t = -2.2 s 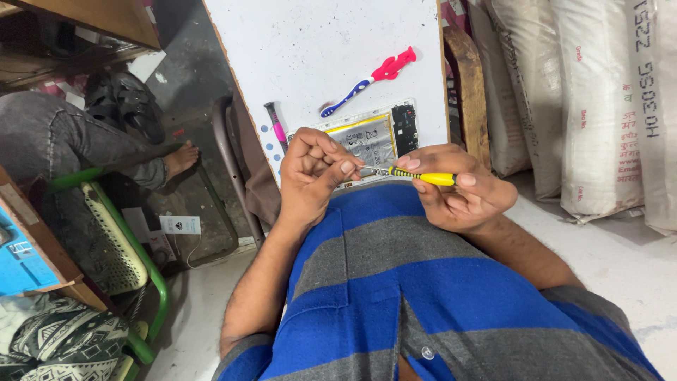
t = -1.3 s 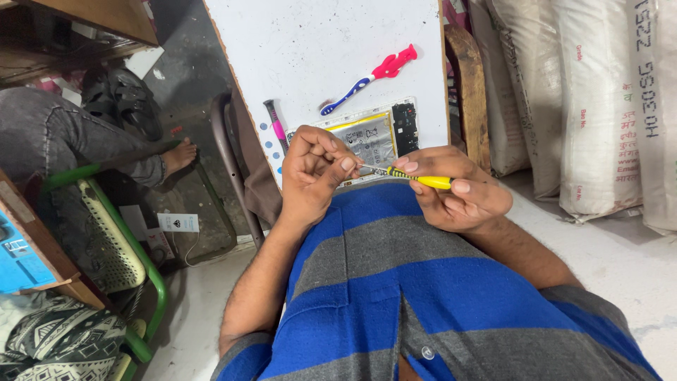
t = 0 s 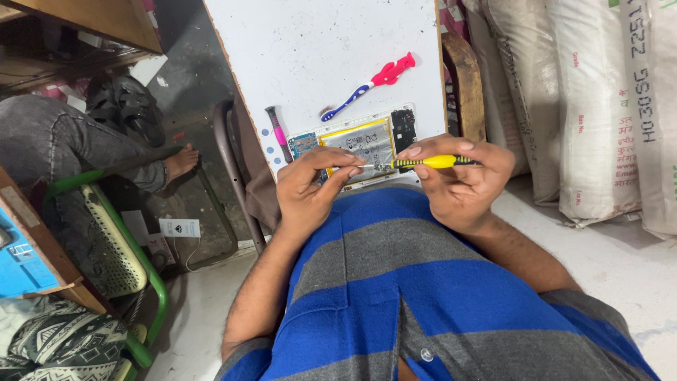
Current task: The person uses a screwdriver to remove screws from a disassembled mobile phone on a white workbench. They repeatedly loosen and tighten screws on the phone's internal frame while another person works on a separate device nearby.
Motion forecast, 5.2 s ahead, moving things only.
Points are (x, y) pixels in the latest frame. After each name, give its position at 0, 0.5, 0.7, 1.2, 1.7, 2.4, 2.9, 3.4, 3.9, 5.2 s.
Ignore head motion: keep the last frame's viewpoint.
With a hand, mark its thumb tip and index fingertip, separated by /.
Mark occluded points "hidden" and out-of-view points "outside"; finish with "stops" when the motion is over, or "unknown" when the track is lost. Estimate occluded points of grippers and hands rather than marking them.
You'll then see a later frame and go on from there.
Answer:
yellow and black screwdriver: (425, 162) (436, 155) (463, 134) (464, 124) (446, 123) (442, 124) (437, 121) (435, 120) (429, 126) hidden
left hand: (353, 168)/(349, 163) (359, 168)/(351, 155) (350, 161)/(343, 147) (382, 159)/(384, 142) (384, 151)/(388, 131) (383, 157)/(388, 132) stops
right hand: (423, 167)/(463, 139) (434, 159)/(474, 134) (463, 137)/(513, 110) (462, 128)/(511, 102) (442, 125)/(473, 105) (437, 126)/(463, 110) (431, 124)/(449, 104) (427, 122)/(442, 109) (415, 126)/(431, 114) (422, 131)/(415, 125)

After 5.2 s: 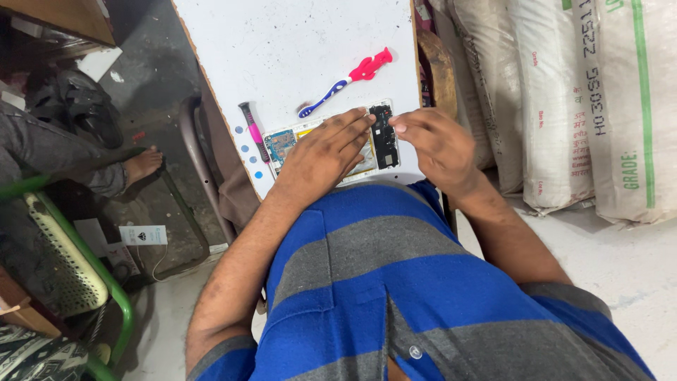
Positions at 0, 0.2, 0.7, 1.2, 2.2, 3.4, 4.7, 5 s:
yellow and black screwdriver: hidden hidden (400, 123) (407, 129) (407, 123) (416, 123) (456, 137) (459, 157)
left hand: (364, 157)/(368, 134) (364, 157)/(367, 134) (361, 157)/(366, 133) (358, 157)/(365, 131) (359, 154)/(366, 130) (370, 134)/(373, 126) (381, 164)/(380, 154) (377, 177)/(375, 162)
right hand: (404, 129)/(399, 123) (390, 127)/(404, 115) (400, 126)/(402, 118) (411, 126)/(407, 115) (406, 129)/(418, 111) (418, 133)/(424, 104) (470, 140)/(512, 100) (473, 161)/(525, 114)

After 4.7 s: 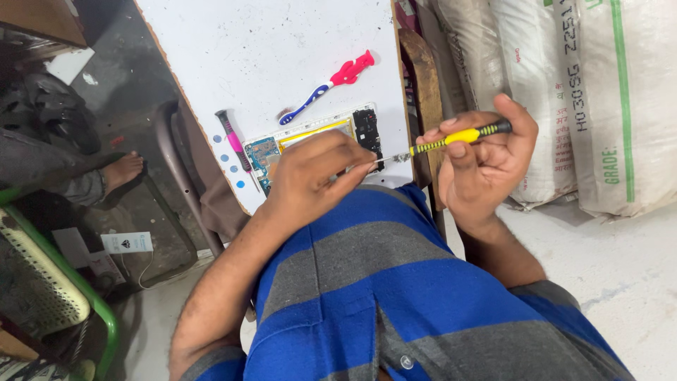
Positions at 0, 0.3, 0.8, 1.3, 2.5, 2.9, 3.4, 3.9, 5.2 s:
yellow and black screwdriver: (445, 141) (448, 161) (446, 177) (439, 174) (430, 185) (433, 186) (429, 187) (426, 185) (420, 179)
left hand: (370, 169)/(370, 159) (367, 184)/(364, 169) (361, 191)/(353, 181) (373, 194)/(372, 179) (355, 216)/(367, 191) (375, 233)/(368, 201) (374, 217)/(363, 208) (371, 212)/(360, 206) (366, 210)/(357, 202)
right hand: (459, 144)/(500, 103) (462, 166)/(513, 118) (457, 187)/(516, 142) (450, 183)/(498, 134) (444, 189)/(483, 143) (448, 188)/(487, 146) (446, 193)/(485, 154) (438, 190)/(479, 151) (433, 186)/(468, 140)

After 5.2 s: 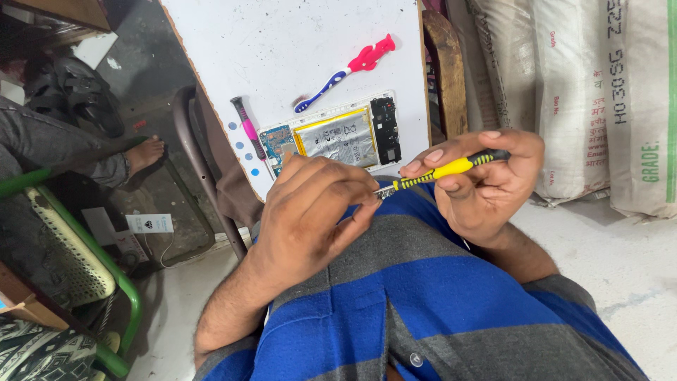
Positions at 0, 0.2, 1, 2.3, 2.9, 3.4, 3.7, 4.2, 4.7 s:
yellow and black screwdriver: (435, 174) (435, 173) (435, 171) (474, 139) (457, 88) (435, 103) (433, 106) (426, 119) (423, 131)
left hand: (376, 205)/(365, 197) (378, 207)/(366, 200) (376, 210)/(368, 199) (358, 181)/(347, 181) (350, 166)/(340, 150) (358, 170)/(359, 159) (352, 162)/(353, 156) (305, 142)/(303, 133) (269, 159)/(246, 137)
right hand: (448, 181)/(489, 133) (449, 180)/(487, 135) (450, 178)/(489, 128) (515, 134)/(545, 115) (473, 75)/(454, 71) (441, 96)/(465, 75) (441, 101)/(465, 77) (439, 124)/(464, 88) (434, 132)/(475, 90)

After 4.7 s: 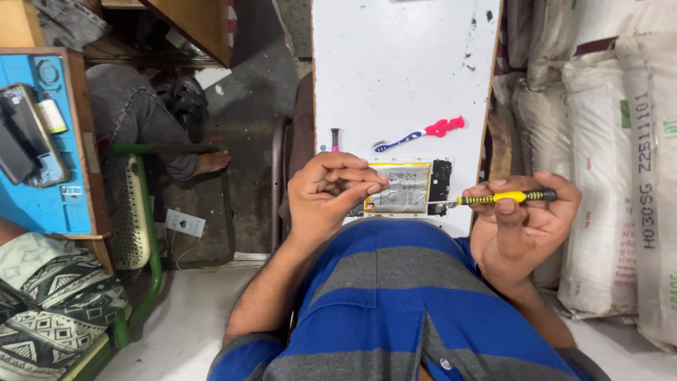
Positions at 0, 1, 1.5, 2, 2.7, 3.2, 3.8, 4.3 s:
yellow and black screwdriver: (494, 198) (475, 217) (472, 216) (474, 214) (476, 209) (474, 204) (488, 189) (491, 190)
left hand: (370, 185)/(361, 163) (385, 196)/(379, 177) (387, 195)/(378, 177) (390, 193)/(379, 176) (394, 196)/(384, 170) (395, 198)/(395, 183) (404, 202)/(404, 190) (409, 207)/(408, 195)
right hand: (506, 199)/(540, 180) (483, 227)/(542, 208) (479, 224)/(533, 208) (479, 220)/(534, 206) (486, 213)/(535, 201) (485, 207)/(536, 197) (492, 190)/(540, 181) (499, 187)/(540, 181)

